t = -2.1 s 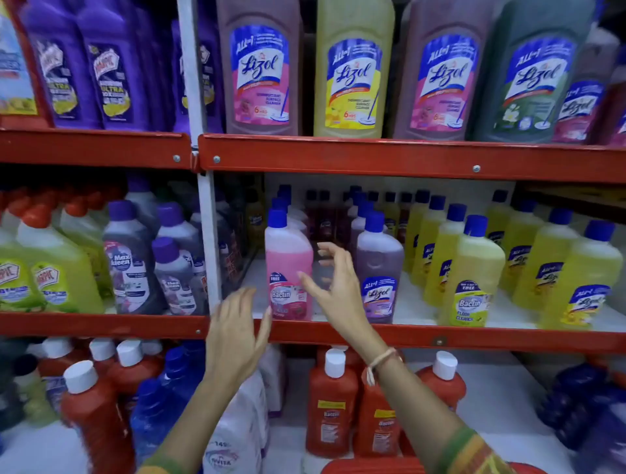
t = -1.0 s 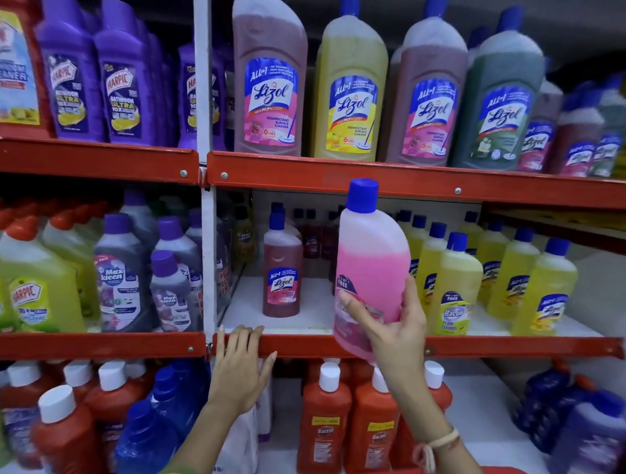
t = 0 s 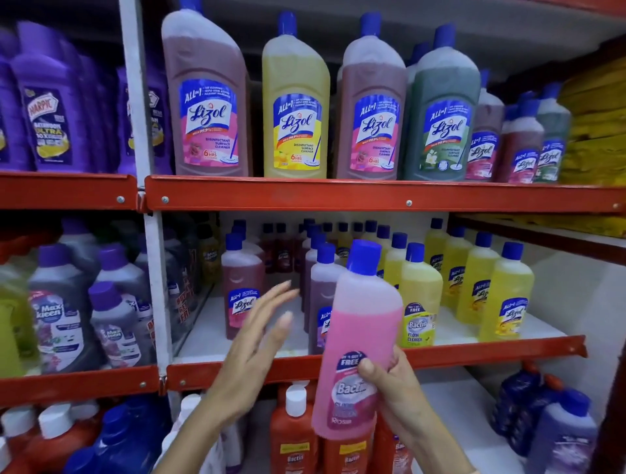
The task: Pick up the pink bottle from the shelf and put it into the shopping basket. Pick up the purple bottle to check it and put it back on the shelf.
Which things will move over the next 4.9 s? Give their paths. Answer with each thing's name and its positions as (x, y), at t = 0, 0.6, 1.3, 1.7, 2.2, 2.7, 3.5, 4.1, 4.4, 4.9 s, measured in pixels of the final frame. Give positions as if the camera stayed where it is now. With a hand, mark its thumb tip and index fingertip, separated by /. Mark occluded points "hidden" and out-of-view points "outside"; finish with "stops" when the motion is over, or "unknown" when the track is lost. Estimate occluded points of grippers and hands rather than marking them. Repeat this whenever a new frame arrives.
pink Bactin floor cleaner bottle: (357, 347) (377, 435) outside outside outside stops
purple Lizol bottle: (323, 298) (323, 298) (323, 298) (323, 298) (323, 298) (323, 298) (329, 277) (345, 277) (336, 288) (336, 282)
left hand: (290, 311)/(302, 288) (391, 436)/(371, 388) outside outside outside (309, 356)/(304, 338) (303, 352)/(287, 328) (300, 363)/(289, 334) (300, 367)/(287, 354) (295, 351)/(288, 347)
right hand: (353, 381)/(338, 340) (372, 466)/(371, 406) outside outside outside (361, 335)/(367, 313) (318, 301)/(342, 281) (325, 300)/(352, 265) (332, 305)/(324, 282) (327, 296)/(331, 274)

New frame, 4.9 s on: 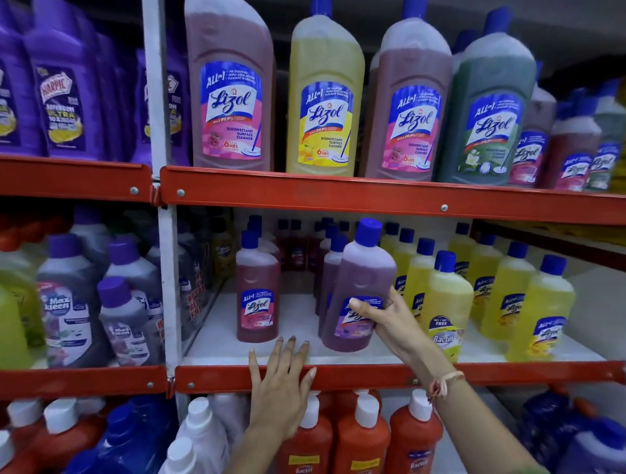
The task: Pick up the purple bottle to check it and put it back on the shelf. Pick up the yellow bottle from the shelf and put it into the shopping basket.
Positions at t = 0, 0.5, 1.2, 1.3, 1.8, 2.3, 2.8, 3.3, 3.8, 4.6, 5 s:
purple Lizol bottle: (359, 289) (348, 310) (339, 311) stops
yellow Bactin floor cleaner bottle: (446, 308) (446, 308) (446, 308) (446, 308) (440, 310) (472, 283) (536, 320) (543, 341) (508, 395) outside outside
left hand: (311, 361)/(302, 354) (312, 363)/(305, 350) (324, 383)/(314, 353) (351, 373)/(344, 342) (423, 375)/(411, 349) (423, 378)/(409, 352) (427, 384)/(407, 350) (425, 368)/(417, 348) (522, 393)/(495, 355) outside outside
right hand: (349, 305)/(353, 280) (340, 322)/(346, 302) (386, 318)/(397, 303) (419, 309)/(425, 299) (433, 332)/(431, 313) (459, 309)/(490, 282) (525, 354)/(492, 317) (525, 363)/(485, 334) (470, 422)/(457, 374) outside outside

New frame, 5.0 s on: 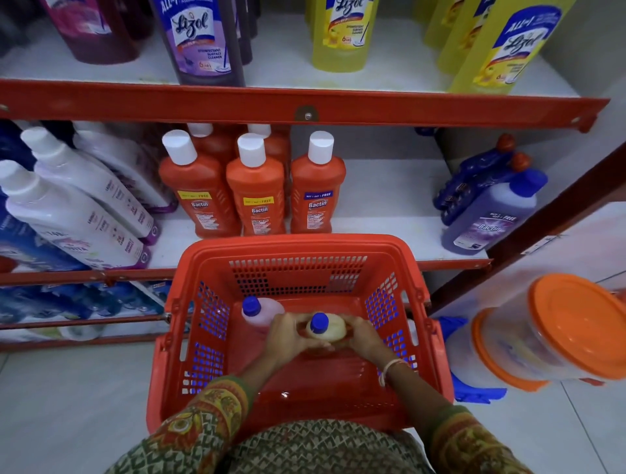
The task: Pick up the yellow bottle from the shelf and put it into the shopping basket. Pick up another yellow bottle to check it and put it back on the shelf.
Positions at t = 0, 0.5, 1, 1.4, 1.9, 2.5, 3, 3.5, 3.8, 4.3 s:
yellow Bactin floor cleaner bottle: (326, 330) (327, 334) (331, 344) hidden hidden hidden hidden hidden hidden hidden
yellow Lizol bottle: (509, 41) (509, 41) (509, 41) (509, 41) (521, 17) outside outside outside outside (516, 26)
left hand: (332, 349)/(323, 321) (325, 354)/(320, 322) (316, 242)/(321, 216) (329, 113)/(331, 81) (334, 96)/(318, 55) (339, 103)/(314, 81) (341, 97)/(313, 81) (339, 94)/(317, 66) (343, 98)/(316, 84) (341, 103)/(318, 78)
right hand: (331, 353)/(332, 324) (333, 354)/(331, 326) (361, 234)/(359, 207) (471, 71)/(485, 47) outside outside outside outside outside (536, 1)/outside

